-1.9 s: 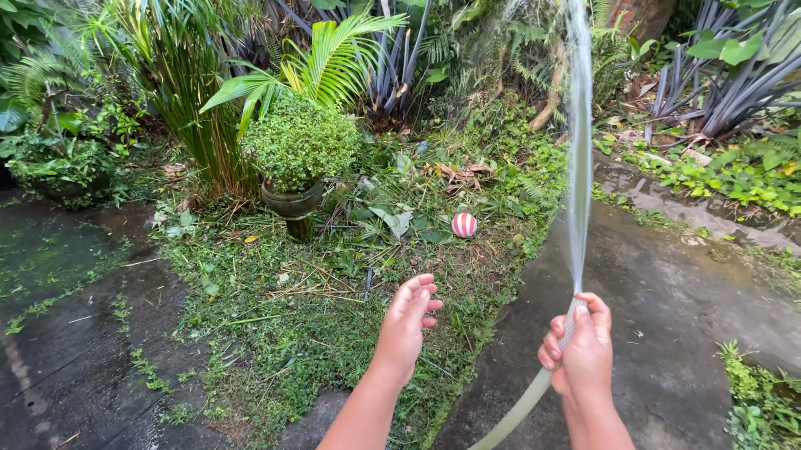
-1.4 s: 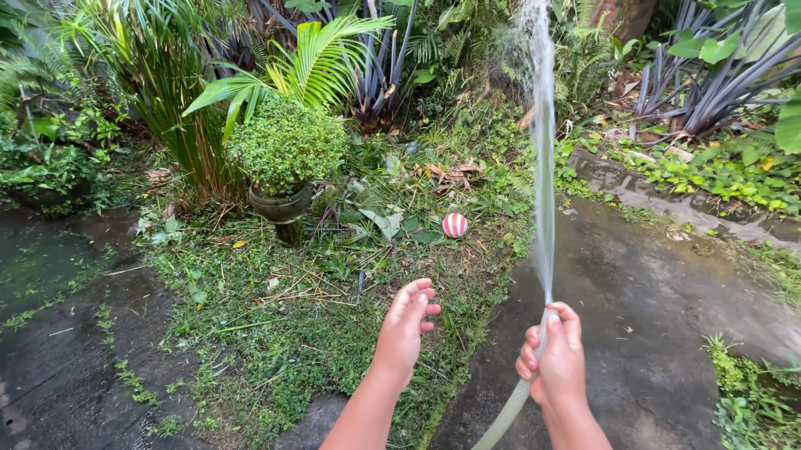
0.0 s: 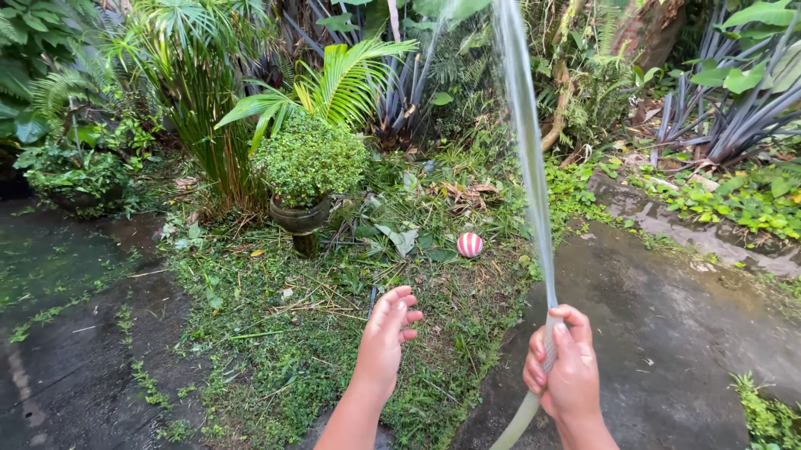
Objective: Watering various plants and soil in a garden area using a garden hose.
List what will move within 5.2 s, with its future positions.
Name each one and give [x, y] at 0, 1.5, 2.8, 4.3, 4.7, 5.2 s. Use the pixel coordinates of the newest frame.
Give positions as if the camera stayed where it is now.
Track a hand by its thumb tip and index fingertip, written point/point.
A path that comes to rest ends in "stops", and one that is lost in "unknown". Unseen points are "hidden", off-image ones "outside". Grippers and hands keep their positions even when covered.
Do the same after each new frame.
pale green garden hose: [529, 404] [514, 397] [506, 413] [477, 441] [488, 435] [494, 431]
left hand: [400, 302]/[410, 291] [390, 305]/[398, 291] [392, 307]/[399, 293] [365, 352]/[372, 339] [359, 357]/[364, 342] [365, 365]/[368, 349]
right hand: [560, 328]/[554, 313] [534, 315]/[527, 305] [530, 325]/[523, 317] [460, 362]/[453, 358] [468, 357]/[461, 353] [478, 344]/[470, 338]

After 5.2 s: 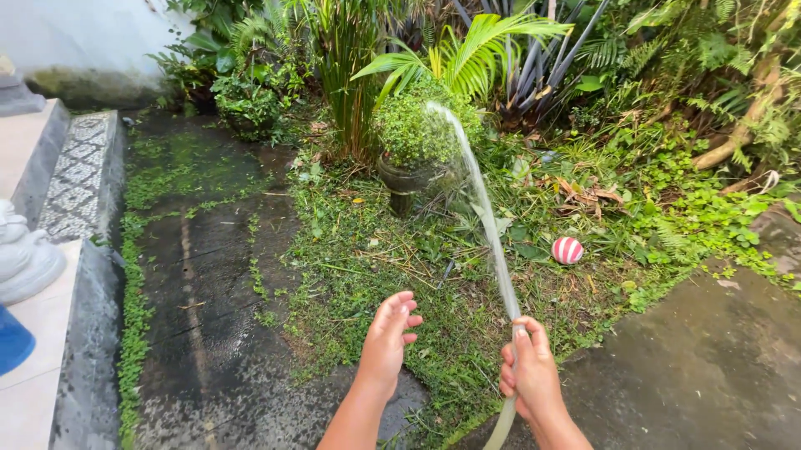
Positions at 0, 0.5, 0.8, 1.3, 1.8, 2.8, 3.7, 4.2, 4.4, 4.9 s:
pale green garden hose: [507, 415] [510, 435] [513, 438] [506, 441] [499, 440] [545, 418] [552, 402] [542, 383] [540, 379] [536, 375]
left hand: [403, 308]/[412, 296] [402, 327]/[411, 314] [399, 338]/[407, 325] [386, 338]/[393, 322] [376, 340]/[384, 326] [417, 324]/[425, 310] [425, 308]/[432, 297] [434, 274]/[443, 265] [435, 271]/[445, 263] [437, 265]/[448, 259]
right hand: [520, 331]/[514, 323] [505, 349]/[498, 341] [507, 350]/[499, 341] [487, 355]/[479, 349] [460, 364]/[449, 360] [577, 337]/[572, 324] [587, 321]/[581, 308] [583, 302]/[578, 292] stops

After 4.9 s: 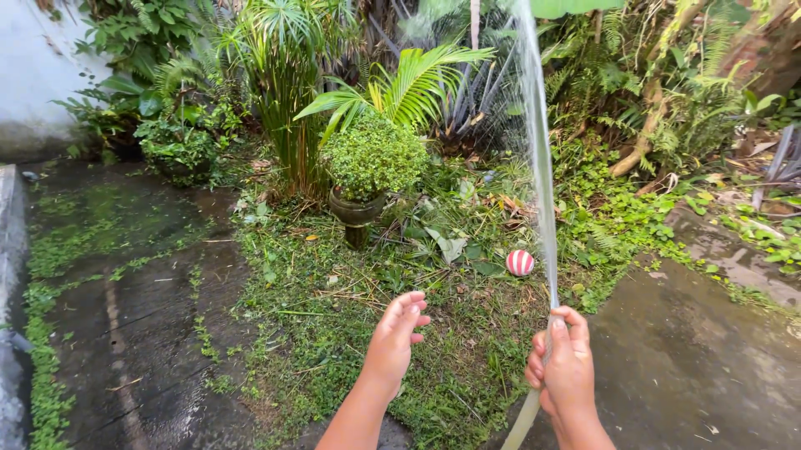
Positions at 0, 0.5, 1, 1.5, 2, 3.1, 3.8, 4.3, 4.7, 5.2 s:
pale green garden hose: [529, 406] [519, 413] [514, 438] outside outside [495, 445] outside outside [656, 379] [679, 319]
left hand: [415, 307]/[424, 298] [410, 312]/[421, 306] [410, 328]/[422, 320] [405, 340]/[418, 332] [393, 339]/[405, 330] [388, 342]/[398, 333] [501, 381]/[508, 367] [569, 325]/[570, 313] [569, 286]/[569, 277] [575, 251]/[573, 244]
right hand: [558, 323]/[555, 313] [552, 335]/[548, 326] [543, 357]/[538, 349] [501, 371]/[496, 365] [458, 380]/[452, 376] [489, 350]/[483, 346] [582, 391]/[573, 378] [639, 358]/[628, 345] [631, 295]/[623, 290] [653, 254]/[646, 243]

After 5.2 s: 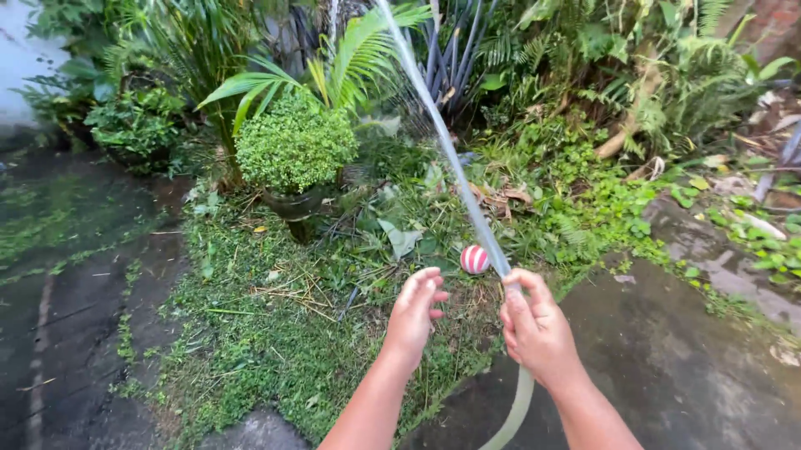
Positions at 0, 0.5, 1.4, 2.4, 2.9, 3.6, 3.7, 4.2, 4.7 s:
pale green garden hose: [523, 392] [583, 337] [564, 233] [619, 222] [575, 265] [571, 288] stops
left hand: [430, 283]/[438, 272] [448, 284]/[448, 270] [458, 243]/[456, 236] [494, 218]/[487, 213] [500, 230]/[496, 226] [487, 244]/[483, 240] stops
right hand: [508, 298]/[504, 281] [582, 235]/[576, 225] [556, 152]/[551, 148] [593, 167]/[588, 163] [548, 218]/[541, 218] [538, 244]/[531, 244] stops

